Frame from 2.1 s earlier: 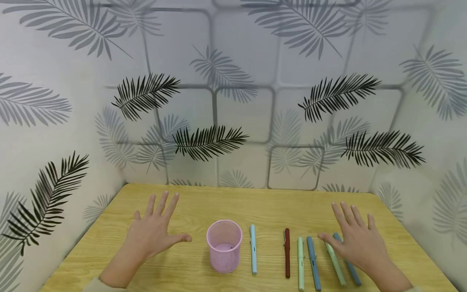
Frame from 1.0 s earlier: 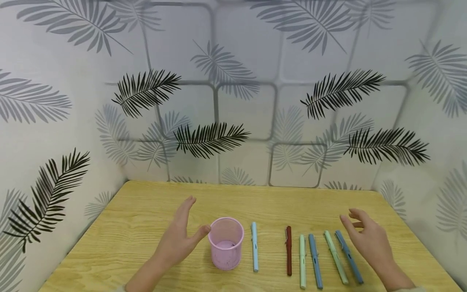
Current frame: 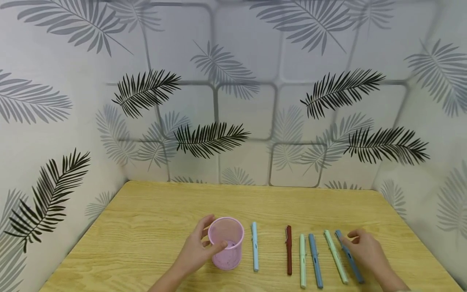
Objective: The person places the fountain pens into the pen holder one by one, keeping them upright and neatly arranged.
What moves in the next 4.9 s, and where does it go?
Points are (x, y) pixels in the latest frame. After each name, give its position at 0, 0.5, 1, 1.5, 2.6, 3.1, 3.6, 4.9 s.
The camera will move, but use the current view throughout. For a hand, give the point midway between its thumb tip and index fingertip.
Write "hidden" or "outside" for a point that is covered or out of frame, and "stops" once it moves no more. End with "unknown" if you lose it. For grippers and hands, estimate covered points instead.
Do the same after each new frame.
dark blue fountain pen: (350, 256) (350, 256) (350, 256) (351, 257) (350, 248) (340, 241) (328, 236) (291, 220)
right hand: (336, 229) (334, 233) (333, 236) (336, 236) (336, 226) (327, 220) (317, 216) (287, 204)

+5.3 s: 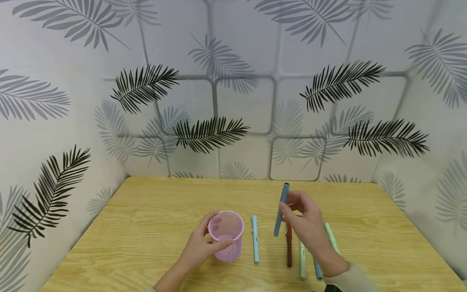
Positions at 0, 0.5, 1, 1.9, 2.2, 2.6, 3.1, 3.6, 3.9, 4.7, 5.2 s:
dark blue fountain pen: (281, 209) (270, 204) (257, 199) (244, 208) (243, 211) (239, 219) (231, 225) stops
right hand: (278, 195) (269, 190) (257, 187) (246, 195) (244, 198) (242, 205) (245, 206) (251, 207) (257, 207) (271, 211) (282, 213)

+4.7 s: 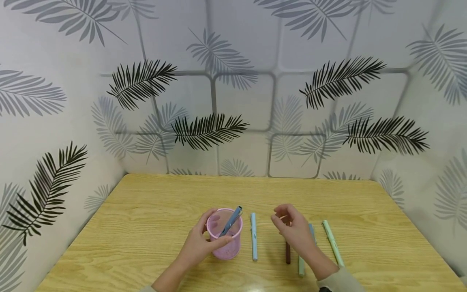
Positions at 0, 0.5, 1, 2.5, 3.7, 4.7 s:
right hand: (270, 209) (281, 210) (289, 210) (321, 216) (321, 224) (323, 224)

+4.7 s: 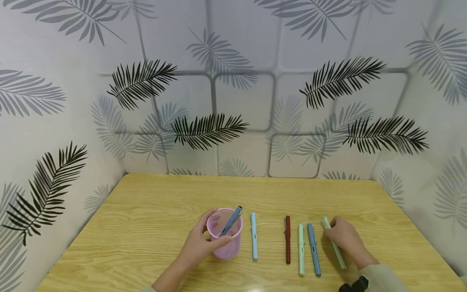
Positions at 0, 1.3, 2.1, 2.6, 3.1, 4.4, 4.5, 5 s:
light green fountain pen: (334, 243) (323, 232) (304, 223) (294, 216) (283, 211) (250, 204) (249, 206) (245, 215)
right hand: (323, 223) (313, 209) (298, 203) (291, 198) (281, 194) (254, 190) (252, 192) (249, 201)

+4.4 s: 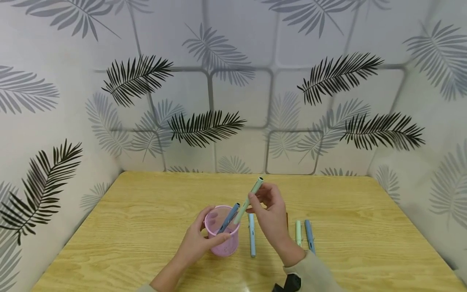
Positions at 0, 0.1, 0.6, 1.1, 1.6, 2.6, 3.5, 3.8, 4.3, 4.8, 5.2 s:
light green fountain pen: (248, 201) (246, 203) (242, 212) (237, 218) (230, 222) stops
right hand: (251, 188) (250, 189) (247, 198) (244, 205) (248, 206) (265, 203) (282, 205) (291, 206) (303, 210) (308, 221) (308, 227)

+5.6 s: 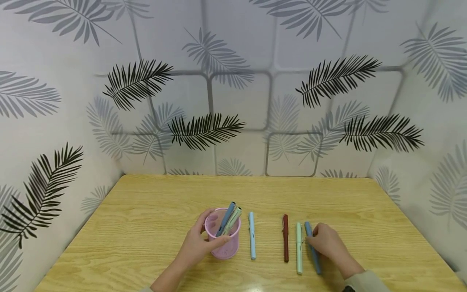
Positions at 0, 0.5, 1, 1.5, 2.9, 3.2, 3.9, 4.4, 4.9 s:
dark blue fountain pen: (313, 248) (315, 249) (318, 246) (317, 239) (308, 220) (304, 215) (293, 210) (276, 208) (263, 203)
right hand: (306, 231) (307, 232) (309, 226) (308, 218) (299, 201) (295, 197) (281, 194) (269, 191) (256, 190)

